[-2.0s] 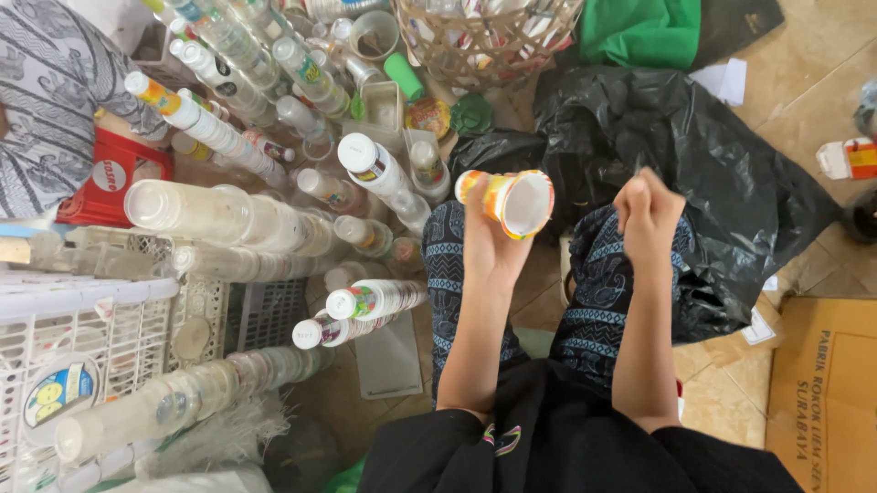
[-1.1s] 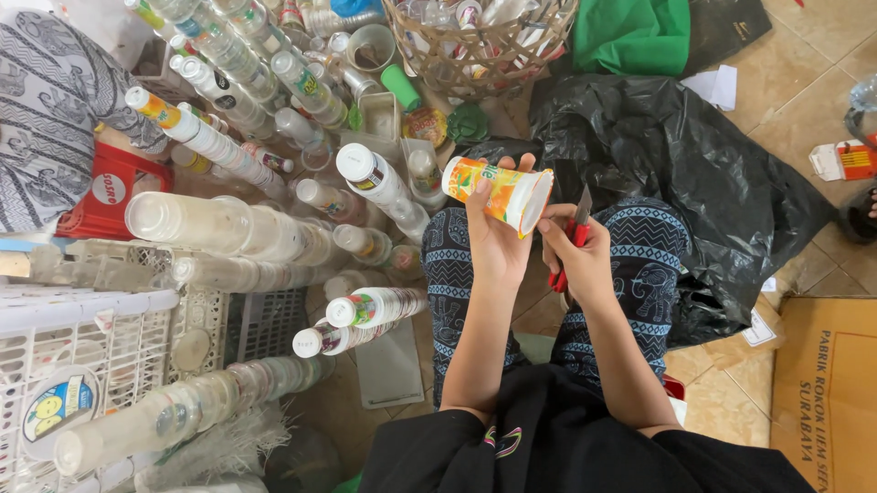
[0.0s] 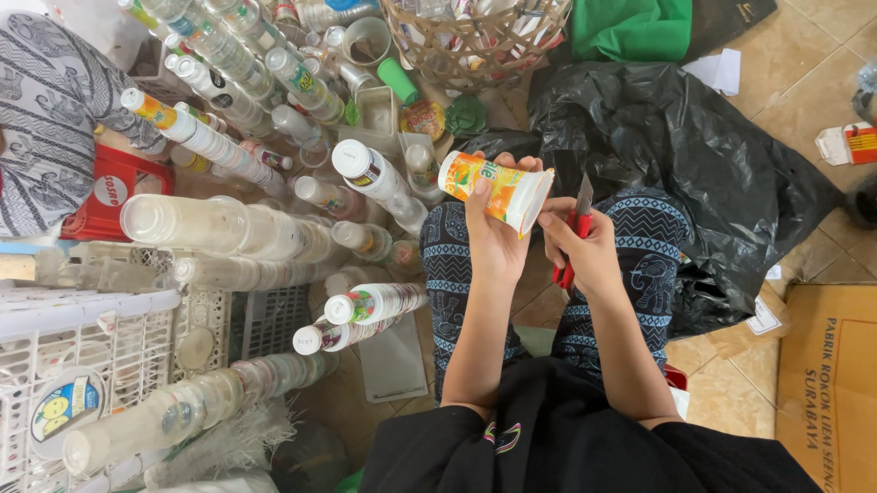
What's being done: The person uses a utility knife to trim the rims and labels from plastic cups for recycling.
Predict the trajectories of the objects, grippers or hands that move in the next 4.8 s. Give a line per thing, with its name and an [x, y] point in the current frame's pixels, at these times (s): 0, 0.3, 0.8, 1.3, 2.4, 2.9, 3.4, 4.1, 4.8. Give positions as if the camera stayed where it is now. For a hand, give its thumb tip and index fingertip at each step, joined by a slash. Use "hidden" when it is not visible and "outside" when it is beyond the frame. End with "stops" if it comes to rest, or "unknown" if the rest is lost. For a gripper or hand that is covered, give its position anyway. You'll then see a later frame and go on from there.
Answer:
white plastic cup with orange label: [496, 189] [498, 192] [515, 203] [486, 208] [533, 212] [529, 212] [526, 212] [522, 217] [516, 199]
red utility knife: [577, 230] [576, 233] [577, 233] [590, 227] [594, 257] [587, 258] [585, 256] [585, 238] [598, 235]
left hand: [480, 183]/[482, 154] [492, 188]/[484, 155] [519, 203]/[499, 159] [475, 208]/[466, 164] [535, 214]/[520, 158] [533, 211]/[515, 158] [534, 212]/[515, 159] [548, 223]/[506, 160] [486, 201]/[500, 154]
right hand: [544, 218]/[539, 213] [546, 218]/[545, 221] [551, 221]/[556, 231] [562, 214]/[558, 213] [569, 252]/[577, 233] [564, 251]/[568, 233] [563, 251]/[567, 225] [578, 236]/[588, 255] [590, 237]/[585, 250]

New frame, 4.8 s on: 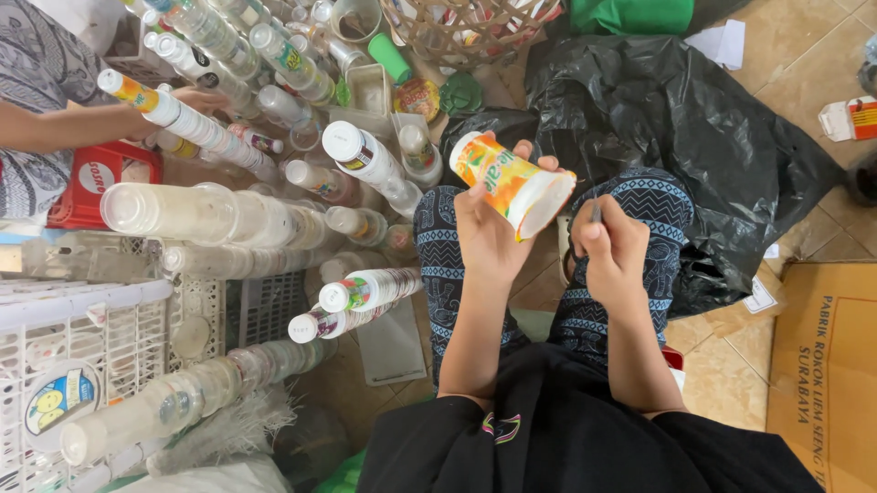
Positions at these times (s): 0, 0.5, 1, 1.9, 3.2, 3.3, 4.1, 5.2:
white plastic cup with orange label: [511, 182] [504, 181] [499, 188] [506, 192] [505, 185] [501, 167] [499, 107] [510, 116]
red utility knife: [596, 219] [570, 242] [563, 248] [564, 223] [619, 185] [608, 184] [581, 155] [552, 141]
left hand: [480, 185]/[494, 135] [477, 179]/[495, 131] [470, 178]/[480, 149] [477, 164]/[490, 167] [480, 157]/[489, 163] [478, 143]/[494, 145] [491, 104]/[502, 91] [504, 107]/[506, 93]
right hand: [588, 221]/[583, 234] [553, 245]/[558, 241] [547, 253]/[552, 238] [547, 224]/[560, 217] [607, 181]/[612, 190] [602, 184]/[602, 201] [600, 108]/[574, 136] [538, 139]/[552, 103]

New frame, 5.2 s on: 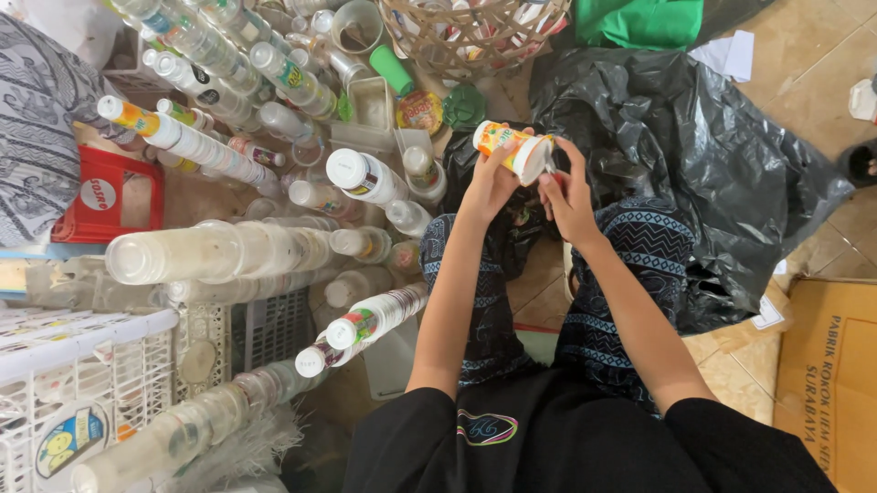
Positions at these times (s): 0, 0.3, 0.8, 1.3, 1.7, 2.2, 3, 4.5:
white plastic cup with orange label: [513, 149] [515, 150] [513, 147] [520, 149] [502, 141] [506, 148] [522, 137] [528, 181]
red utility knife: [555, 178] [558, 177] [558, 169] [563, 166] [551, 175] [563, 173] [574, 177] [566, 202]
left hand: [506, 142]/[508, 125] [511, 142]/[509, 123] [510, 141]/[507, 121] [514, 140]/[516, 121] [488, 126]/[508, 122] [498, 129]/[508, 118] [535, 156]/[529, 114] [543, 195]/[531, 172]
right hand: [541, 176]/[555, 139] [546, 170]/[561, 136] [547, 167]/[552, 137] [555, 159]/[568, 127] [538, 174]/[552, 133] [541, 164]/[542, 164] [553, 156]/[550, 157] [539, 203]/[542, 204]

